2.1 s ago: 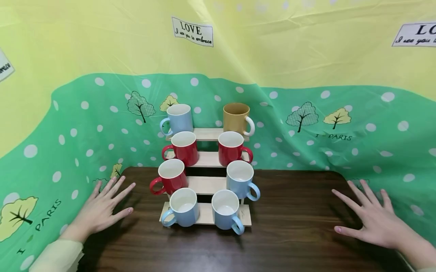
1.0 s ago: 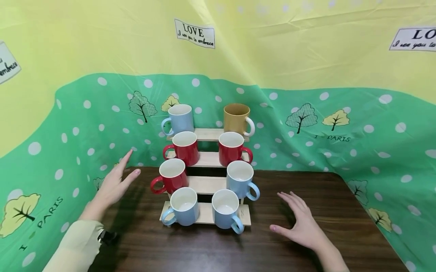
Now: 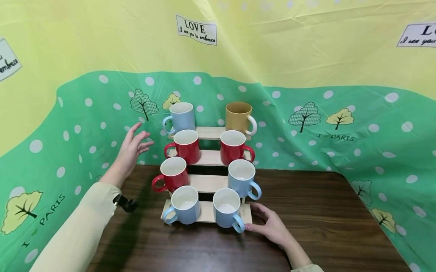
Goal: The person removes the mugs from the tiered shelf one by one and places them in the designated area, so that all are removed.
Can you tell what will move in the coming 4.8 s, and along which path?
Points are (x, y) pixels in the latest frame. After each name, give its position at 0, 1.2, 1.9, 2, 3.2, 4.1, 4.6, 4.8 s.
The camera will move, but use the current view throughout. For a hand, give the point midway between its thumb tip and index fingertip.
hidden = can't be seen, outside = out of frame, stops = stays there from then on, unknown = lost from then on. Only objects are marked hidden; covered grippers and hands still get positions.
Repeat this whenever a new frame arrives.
light blue mug: (183, 117) (183, 117) (182, 118) (182, 117) (174, 108) (147, 117) (133, 135) (130, 141)
left hand: (147, 126) (183, 106) (189, 111) (189, 111) (181, 101) (154, 110) (138, 128) (134, 136)

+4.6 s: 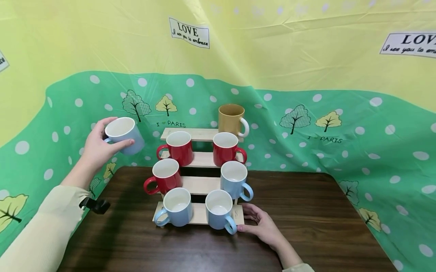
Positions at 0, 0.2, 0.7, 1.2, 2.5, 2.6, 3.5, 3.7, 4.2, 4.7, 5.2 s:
light blue mug: (125, 136) (122, 142) (126, 160) (133, 172) (144, 182) stops
left hand: (130, 129) (126, 137) (131, 155) (138, 168) (149, 177) stops

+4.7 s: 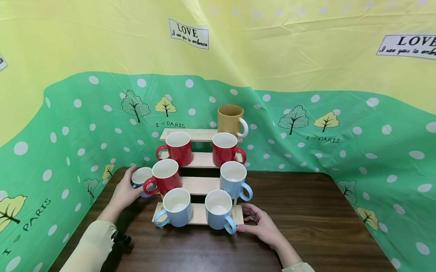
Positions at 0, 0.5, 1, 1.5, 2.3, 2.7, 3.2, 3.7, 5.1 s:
left hand: (148, 176) (144, 174) (141, 181) (150, 193) (163, 207) (164, 211) stops
right hand: (245, 216) (244, 216) (244, 216) (244, 216) (244, 216) (245, 216) (247, 216) (265, 169) (238, 114)

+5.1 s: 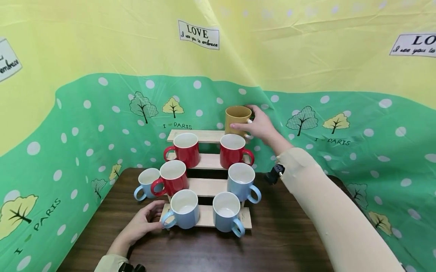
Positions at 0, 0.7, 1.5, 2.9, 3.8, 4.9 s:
mustard mug with white handle: (238, 122) (254, 117) (278, 124) (268, 170) (265, 177) (264, 181)
right hand: (246, 115) (262, 108) (287, 115) (277, 165) (273, 172) (281, 166)

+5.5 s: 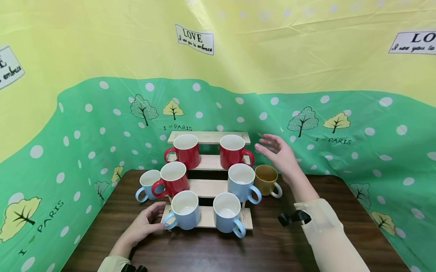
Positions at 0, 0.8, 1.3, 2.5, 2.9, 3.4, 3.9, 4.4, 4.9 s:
red mug with white inside: (232, 152) (232, 152) (232, 152) (232, 152) (233, 151) (236, 148) (237, 147) (240, 140) (246, 138)
right hand: (268, 140) (246, 139) (239, 144) (238, 145) (239, 145) (242, 141) (243, 138) (245, 132) (253, 129)

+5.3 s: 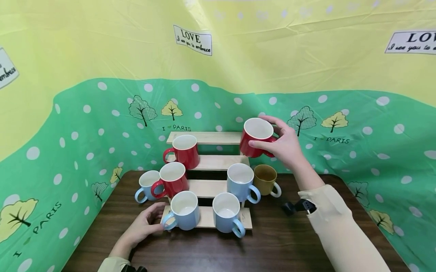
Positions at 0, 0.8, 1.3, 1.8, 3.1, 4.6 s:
red mug with white inside: (256, 138) (276, 141) (286, 147) (292, 154) (295, 173) (292, 181)
right hand: (263, 127) (284, 131) (295, 136) (301, 144) (302, 165) (300, 173)

